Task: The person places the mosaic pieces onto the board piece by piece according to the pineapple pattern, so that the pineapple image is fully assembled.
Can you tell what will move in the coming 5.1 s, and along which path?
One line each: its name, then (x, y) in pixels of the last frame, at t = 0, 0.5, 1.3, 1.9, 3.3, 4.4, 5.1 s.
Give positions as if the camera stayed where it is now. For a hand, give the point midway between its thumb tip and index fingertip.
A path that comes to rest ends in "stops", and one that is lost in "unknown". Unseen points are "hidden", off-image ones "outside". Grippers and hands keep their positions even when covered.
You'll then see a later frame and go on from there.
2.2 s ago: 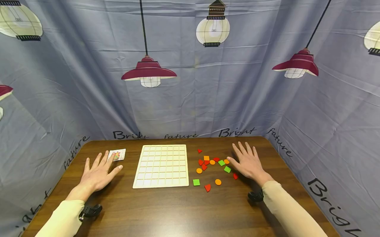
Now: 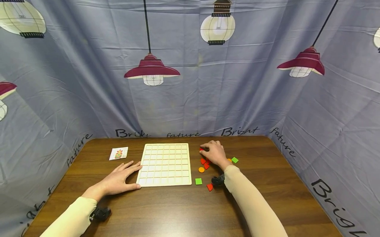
red triangle mosaic piece: (202, 150) (202, 150) (202, 150) (202, 150) (202, 150) (167, 152) (166, 153)
right hand: (204, 149) (204, 150) (207, 150) (207, 151) (206, 151) (172, 153) (170, 153)

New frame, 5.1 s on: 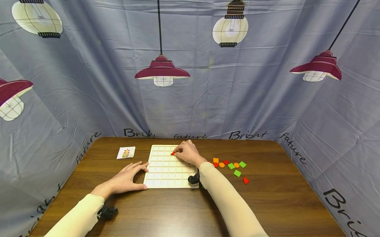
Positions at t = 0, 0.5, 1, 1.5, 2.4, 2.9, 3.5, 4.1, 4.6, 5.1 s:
right hand: (177, 154) (177, 154) (177, 154) (177, 154) (205, 144) (223, 153) (221, 161) stops

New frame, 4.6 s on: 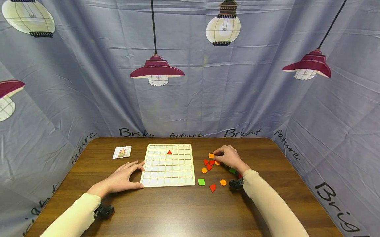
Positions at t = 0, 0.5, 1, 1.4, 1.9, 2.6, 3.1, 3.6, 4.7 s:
orange square mosaic piece: (212, 155) (212, 156) (211, 156) (211, 155) (201, 152) (175, 155) (170, 157) stops
right hand: (217, 157) (217, 157) (217, 158) (217, 157) (207, 153) (181, 156) (175, 157) stops

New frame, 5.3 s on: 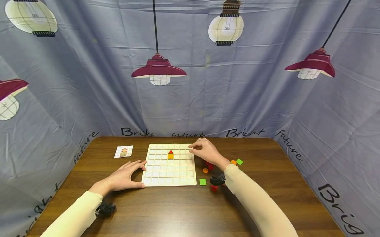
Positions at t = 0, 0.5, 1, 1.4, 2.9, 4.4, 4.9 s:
right hand: (193, 150) (208, 150) (224, 154) (233, 158) (226, 157) stops

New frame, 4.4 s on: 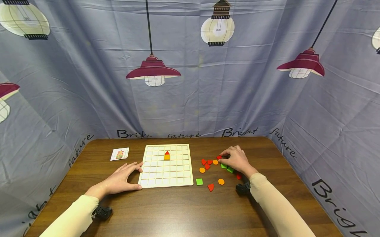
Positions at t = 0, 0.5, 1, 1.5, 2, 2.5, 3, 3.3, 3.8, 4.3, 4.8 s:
red quarter-circle mosaic piece: (219, 157) (219, 155) (189, 153) (174, 156) stops
right hand: (223, 159) (222, 157) (192, 155) (177, 157) (177, 158) (177, 157) (187, 148) (200, 147) (207, 162) stops

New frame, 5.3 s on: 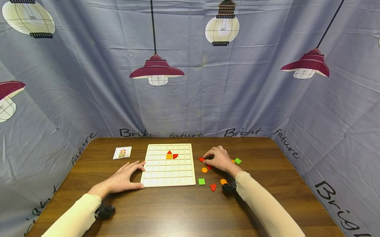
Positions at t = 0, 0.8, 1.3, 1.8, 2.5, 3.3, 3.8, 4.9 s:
red quarter-circle mosaic piece: (202, 159) (202, 159) (202, 159) (184, 153) (163, 156) stops
right hand: (207, 161) (206, 161) (207, 161) (188, 156) (167, 158) (168, 156) (190, 144) (222, 163)

